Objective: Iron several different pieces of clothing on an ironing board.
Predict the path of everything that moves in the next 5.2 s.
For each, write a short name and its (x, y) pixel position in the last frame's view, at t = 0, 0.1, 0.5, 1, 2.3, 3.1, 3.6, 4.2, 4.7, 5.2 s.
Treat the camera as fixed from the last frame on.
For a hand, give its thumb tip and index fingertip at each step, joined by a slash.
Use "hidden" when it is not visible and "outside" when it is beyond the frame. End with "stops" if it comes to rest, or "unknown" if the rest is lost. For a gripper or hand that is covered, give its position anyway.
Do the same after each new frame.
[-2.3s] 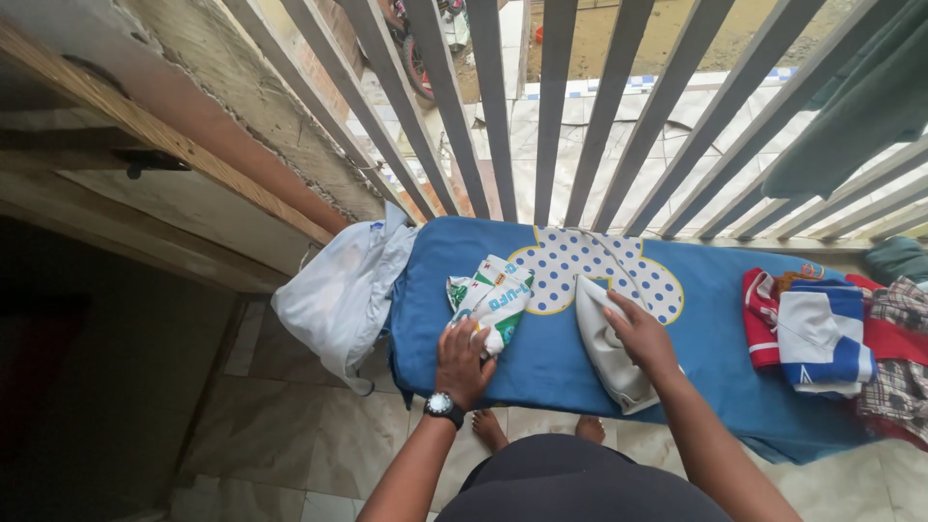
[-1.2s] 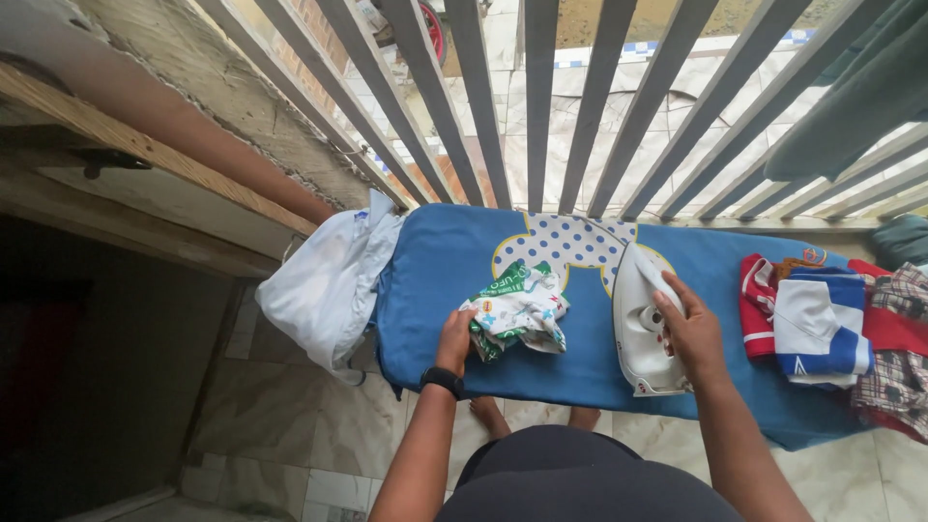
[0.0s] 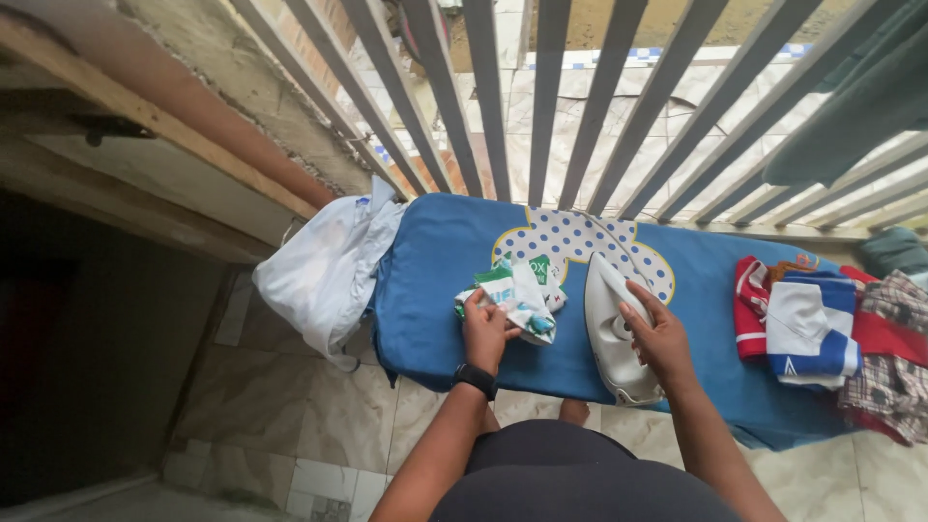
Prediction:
white electric iron: (621, 331) (619, 326) (547, 298) (521, 313) (566, 318) (498, 322) (491, 321) (496, 326) (557, 337) (522, 305)
green and white printed garment: (516, 297) (515, 299) (494, 307) (493, 299) (510, 305) (504, 291) (503, 288) (508, 286) (511, 299) (493, 311)
left hand: (501, 308)/(485, 290) (505, 317)/(483, 296) (483, 318)/(455, 284) (492, 326)/(459, 289) (479, 311)/(468, 294) (471, 320)/(455, 293) (469, 325)/(456, 293) (469, 324)/(457, 292) (465, 319)/(462, 293) (483, 307)/(460, 294)
right hand: (621, 307)/(626, 286) (617, 302)/(623, 279) (548, 271)/(549, 244) (513, 286)/(508, 266) (564, 286)/(565, 266) (491, 299)/(486, 276) (487, 301)/(480, 278) (493, 308)/(484, 283) (555, 332)/(545, 309) (511, 280)/(508, 257)

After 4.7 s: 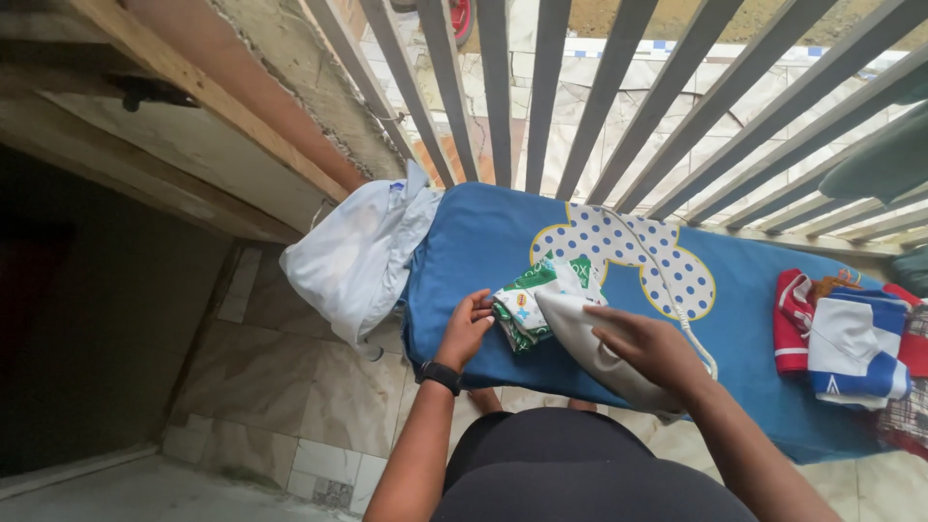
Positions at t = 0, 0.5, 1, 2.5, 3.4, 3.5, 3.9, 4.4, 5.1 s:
white electric iron: (600, 348) (561, 312) (612, 324) (654, 333) (693, 365) stops
green and white printed garment: (539, 302) (522, 313) (537, 305) (532, 306) (785, 338) (800, 342) (823, 332) (816, 316) (797, 343)
folded blue and white jersey: (857, 348) (857, 348) (857, 348) (857, 348) (888, 353) (876, 346) (860, 335) outside outside
left hand: (491, 319)/(489, 292) (512, 308)/(488, 293) (514, 310)/(489, 295) (516, 303)/(504, 287) (765, 333)/(751, 313) (781, 334)/(765, 318) (808, 331)/(786, 312) (796, 309)/(780, 308) (785, 357)/(775, 345)
right hand: (597, 342)/(584, 316) (552, 285)/(548, 260) (609, 294)/(608, 272) (691, 317)/(694, 314) (801, 362)/(831, 351) (783, 360)/(835, 347) (795, 367)/(851, 343) outside outside

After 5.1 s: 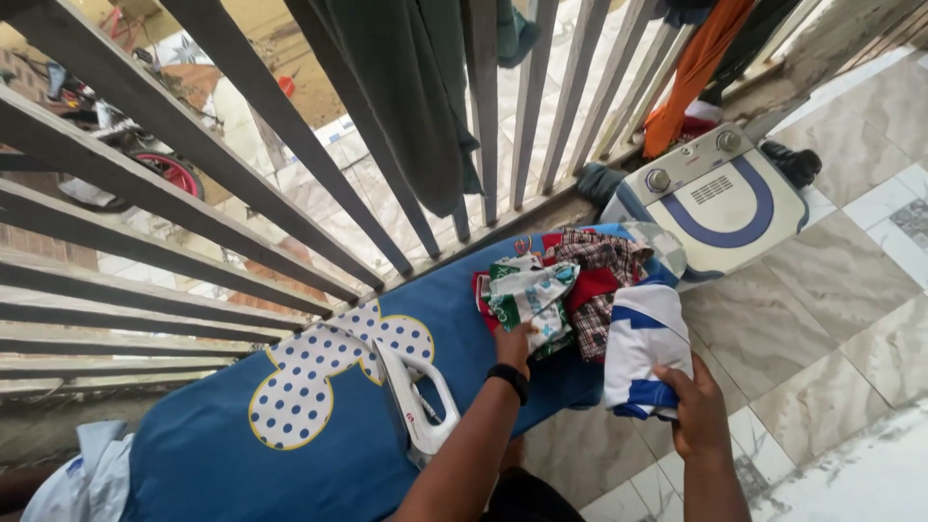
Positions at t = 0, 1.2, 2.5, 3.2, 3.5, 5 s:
green and white printed garment: (531, 300) (499, 313) stops
folded blue and white jersey: (645, 351) (534, 297) stops
blue picture-print shirt with white inside: (72, 486) (72, 486) (86, 521) outside outside (181, 463)
left hand: (527, 319)/(520, 312) (282, 468)/(281, 439) outside outside outside (302, 450)/(299, 441)
right hand: (662, 367)/(664, 343) (421, 349)/(417, 320) outside outside/(137, 521) outside (326, 438)/(329, 436)

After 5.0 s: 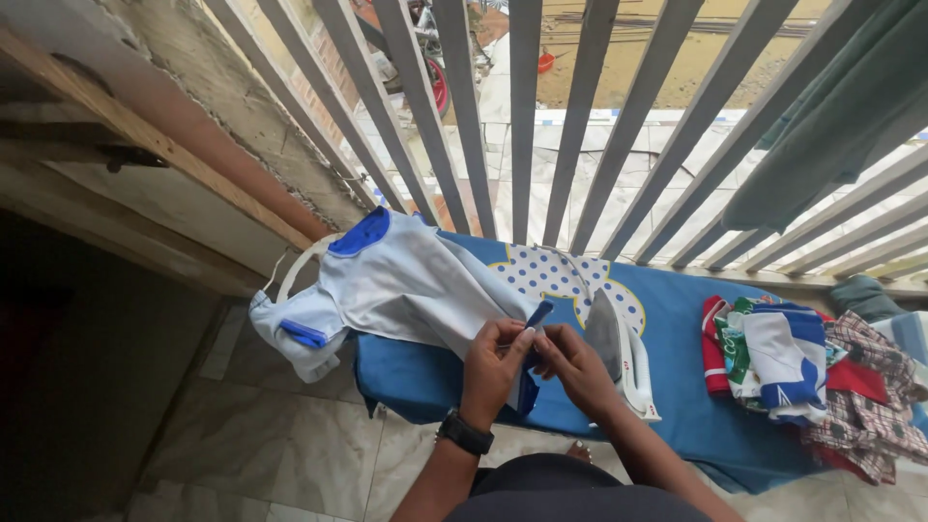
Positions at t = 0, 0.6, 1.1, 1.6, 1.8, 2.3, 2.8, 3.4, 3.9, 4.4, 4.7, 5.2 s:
blue picture-print shirt with white inside: (413, 290) (383, 286) (372, 294) (411, 317) (416, 310) (432, 318) (440, 326) (429, 333) (492, 335) (457, 327) (410, 312) (388, 328)
left hand: (530, 336)/(524, 328) (494, 335)/(494, 339) (427, 312)/(439, 313) (426, 332)/(435, 317) (428, 332)/(441, 313) (434, 359)/(432, 339) (467, 341)/(464, 325) (465, 359)/(465, 314) (470, 312)/(477, 297) (428, 298)/(466, 292) (410, 298)/(442, 287) (415, 333)/(433, 308)
right hand: (543, 341)/(536, 342) (497, 352)/(504, 338) (516, 332)/(506, 333) (511, 338)/(522, 319) (494, 373)/(499, 348) (500, 340)/(495, 322) (533, 334)/(529, 310) (541, 330)/(538, 316) (521, 325)/(517, 308) (492, 322)/(491, 289) (471, 307)/(476, 288) (446, 349)/(444, 332)

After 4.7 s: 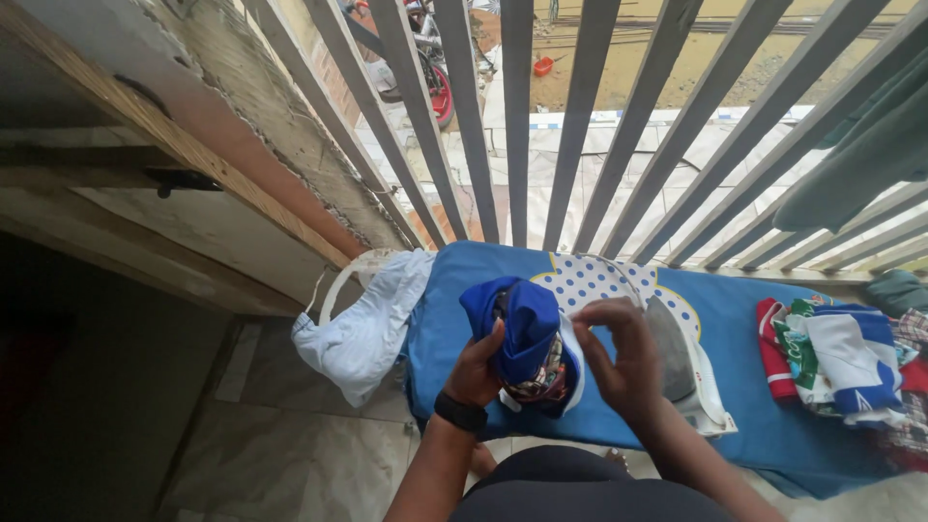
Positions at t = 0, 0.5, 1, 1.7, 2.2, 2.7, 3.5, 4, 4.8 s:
blue picture-print shirt with white inside: (525, 341) (504, 353) (573, 355) (543, 353) (547, 357) (572, 351) (586, 377) (533, 334) (539, 317)
left hand: (497, 321)/(524, 308) (504, 357)/(516, 331) (573, 375)/(560, 345) (462, 336)/(472, 335) (511, 346)/(530, 330) (559, 400)/(572, 393) (591, 376)/(609, 363) (387, 325)/(402, 298) (549, 392)/(548, 358)
right hand: (576, 333)/(582, 314) (531, 374)/(525, 355) (672, 335)/(659, 333) (691, 309)/(684, 284) (526, 390)/(515, 375) (530, 354)/(518, 339) (584, 346)/(566, 334) (660, 298)/(642, 283) (550, 425)/(545, 365)

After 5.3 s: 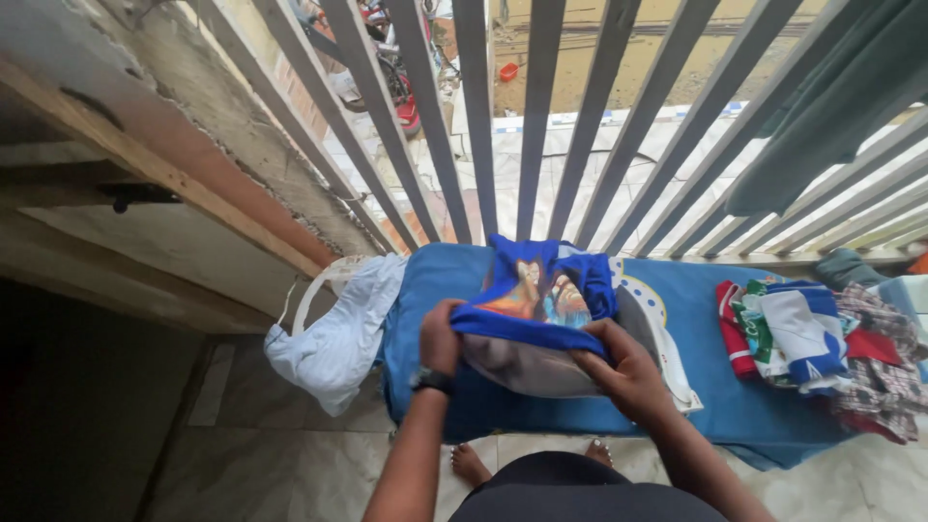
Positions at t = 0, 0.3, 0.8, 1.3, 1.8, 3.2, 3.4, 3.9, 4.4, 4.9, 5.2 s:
white electric iron: (652, 348) (652, 348) (652, 348) (652, 348) (652, 348) (652, 348) (652, 348) (656, 347) (611, 349) (512, 388) (605, 363)
blue picture-print shirt with white inside: (536, 312) (518, 275) (499, 177) (496, 320) (511, 316) (500, 348) (502, 341) (508, 330) stops
left hand: (458, 322)/(460, 303) (404, 253)/(401, 247) (370, 191)/(345, 173) (441, 397)/(429, 377) (414, 408)/(421, 382) (429, 432)/(415, 417) (430, 436)/(420, 421) (448, 421)/(428, 401) (445, 411)/(424, 397) stops
right hand: (582, 354)/(576, 348) (645, 270)/(646, 262) (660, 161)/(655, 127) (608, 355)/(607, 352) (639, 337)/(632, 324) (642, 400)/(644, 385) (684, 380)/(682, 366) (674, 335)/(671, 334) (602, 334)/(606, 324) (502, 372)/(489, 351) (599, 333)/(592, 316)

